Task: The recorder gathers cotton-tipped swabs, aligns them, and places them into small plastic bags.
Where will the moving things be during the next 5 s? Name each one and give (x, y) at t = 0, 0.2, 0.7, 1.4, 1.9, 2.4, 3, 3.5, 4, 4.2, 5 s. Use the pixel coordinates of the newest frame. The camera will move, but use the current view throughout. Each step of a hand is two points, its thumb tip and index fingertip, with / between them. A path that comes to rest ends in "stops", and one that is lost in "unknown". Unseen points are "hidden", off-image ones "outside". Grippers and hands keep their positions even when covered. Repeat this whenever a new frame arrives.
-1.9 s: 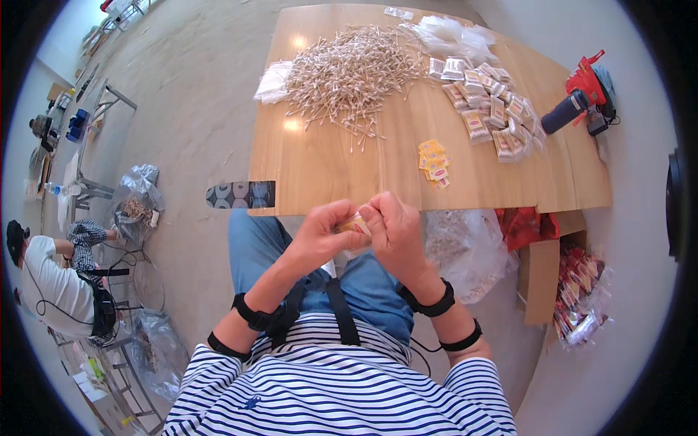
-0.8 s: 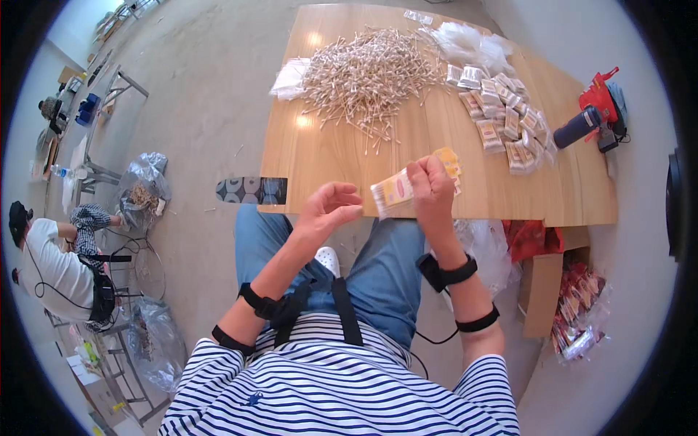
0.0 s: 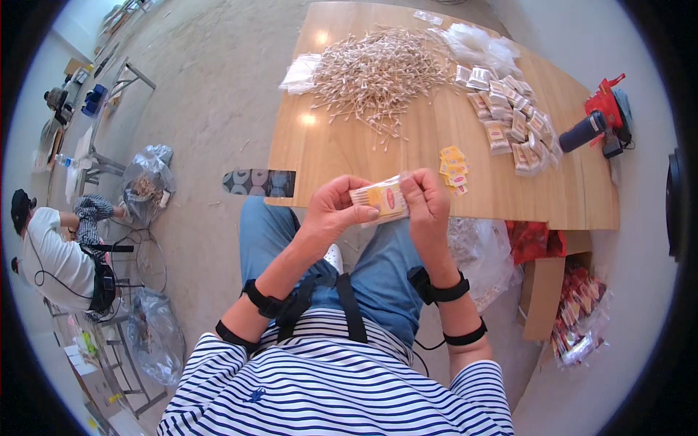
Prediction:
filled swab packet with yellow label: (381, 201) (391, 192) (394, 201) (391, 206) (385, 214) (371, 213) (366, 230) (373, 225) (384, 218) (372, 210) (423, 193)
left hand: (374, 212)/(373, 191) (374, 213)/(373, 178) (381, 211)/(384, 175) (372, 208)/(377, 188) (368, 205)/(371, 187) (368, 207)/(367, 193) (361, 210)/(362, 203) (369, 215)/(373, 203) (336, 207)/(339, 184) (365, 221)/(366, 192) (333, 178)/(333, 166)
right hand: (405, 179)/(403, 187) (418, 174)/(411, 182) (409, 186)/(399, 193) (406, 190)/(396, 197) (406, 191)/(405, 198) (390, 211)/(396, 207) (385, 218)/(391, 215) (377, 215)/(382, 213) (400, 214)/(403, 215) (393, 209)/(396, 212) (424, 180)/(430, 186)

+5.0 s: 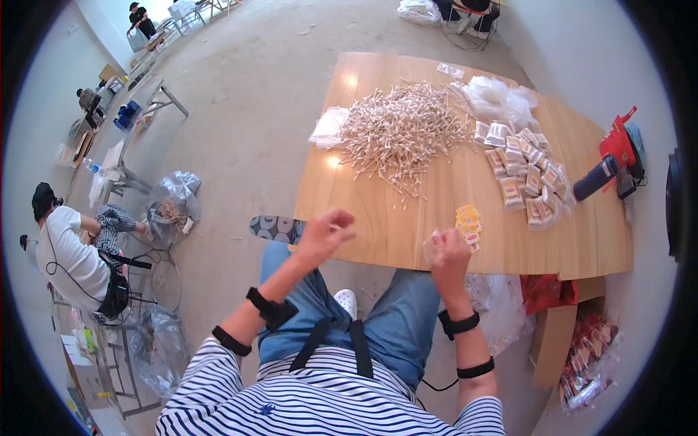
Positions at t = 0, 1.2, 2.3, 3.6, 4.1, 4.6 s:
filled swab packet with yellow label: (433, 249) (473, 162) stops
small empty clear plastic bag: hidden (325, 124) (344, 211) (267, 243) (253, 255) (238, 252)
left hand: (350, 232)/(350, 221) (317, 145)/(317, 145) (331, 235)/(331, 234) (279, 245)/(276, 249) (276, 260)/(270, 259) (271, 265)/(269, 258)
right hand: (434, 237)/(440, 242) (485, 250)/(485, 250) (357, 211)/(351, 212) (344, 222)/(350, 225) (289, 252)/(295, 254) (273, 248)/(279, 245)

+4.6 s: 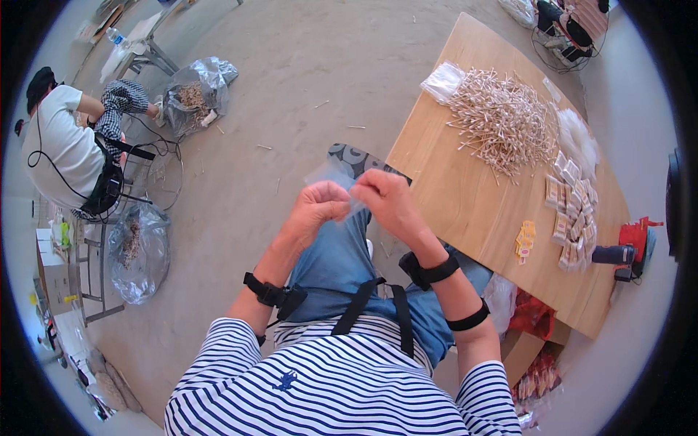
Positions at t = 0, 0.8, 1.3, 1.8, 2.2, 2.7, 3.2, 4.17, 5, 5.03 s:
small empty clear plastic bag: (335, 187) (302, 142) (311, 141) (322, 145) (352, 162) (357, 164) stops
small bunch of cotton swabs: hidden hidden hidden hidden hidden hidden (466, 174) (441, 196) (429, 198) (428, 197)
left hand: (345, 206)/(344, 198) (316, 142)/(308, 147) (325, 142)/(320, 146) (343, 156)/(337, 146) (364, 169)/(356, 160) (320, 160)/(303, 147) (446, 146)/(448, 119) (403, 206)/(430, 200) (407, 246)/(426, 205) (407, 246)/(426, 205)
right hand: (358, 189)/(363, 187) (357, 168)/(369, 157) (356, 168)/(368, 158) (362, 167)/(370, 156) (397, 181)/(405, 170) (453, 192)/(467, 178) (472, 195)/(487, 172) (453, 193)/(454, 192) (444, 203)/(447, 201) (443, 203)/(446, 201)

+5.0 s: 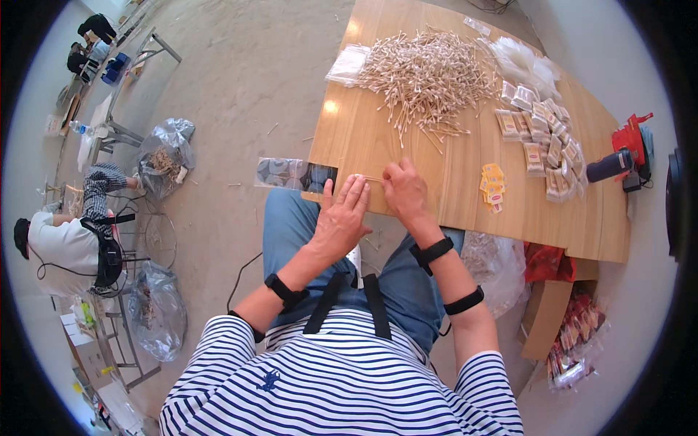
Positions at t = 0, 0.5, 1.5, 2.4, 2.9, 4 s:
left hand: (366, 233)/(367, 187) (377, 233)/(383, 187) (375, 232)/(383, 186) (378, 234)/(381, 185) stops
right hand: (387, 179)/(389, 176) (404, 143)/(409, 141) (403, 168)/(402, 168) (388, 187)/(388, 185) (443, 146)/(439, 138) (416, 164)/(414, 163)

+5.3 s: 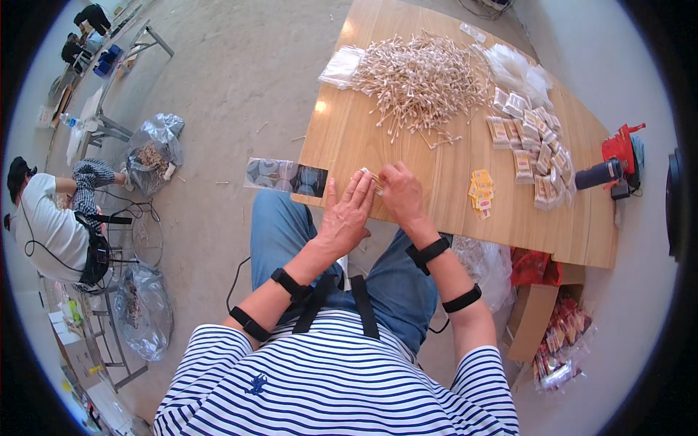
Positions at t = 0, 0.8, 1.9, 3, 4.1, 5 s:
right hand: (383, 179)/(384, 177) (429, 159)/(430, 160) (398, 169)/(398, 166) (378, 202)/(382, 192) (438, 163)/(444, 165) (407, 164)/(405, 162)

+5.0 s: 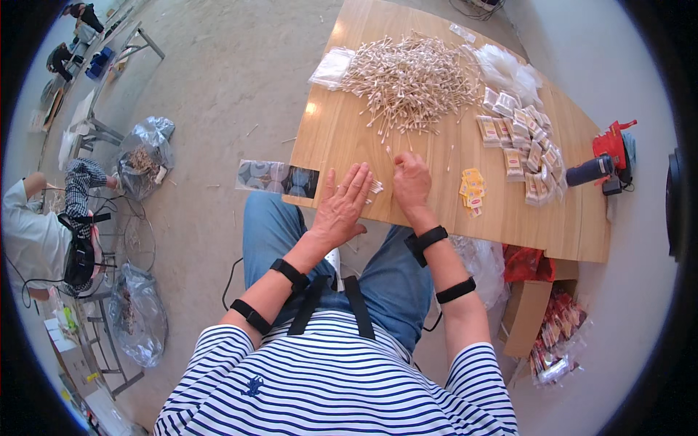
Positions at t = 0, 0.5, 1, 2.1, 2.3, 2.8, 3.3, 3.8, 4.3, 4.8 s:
small bunch of cotton swabs: hidden (368, 186) hidden (369, 186) (365, 169) (369, 185) (367, 175) (371, 180) (367, 180) (360, 182)
right hand: (399, 164)/(397, 161) (384, 165)/(386, 164) (433, 164)/(437, 161) (400, 165)/(401, 164) (374, 163)/(376, 164) (388, 156)/(392, 152) (381, 166)/(379, 163) (375, 193)/(381, 166) (356, 229)/(375, 173) (352, 232)/(373, 175)

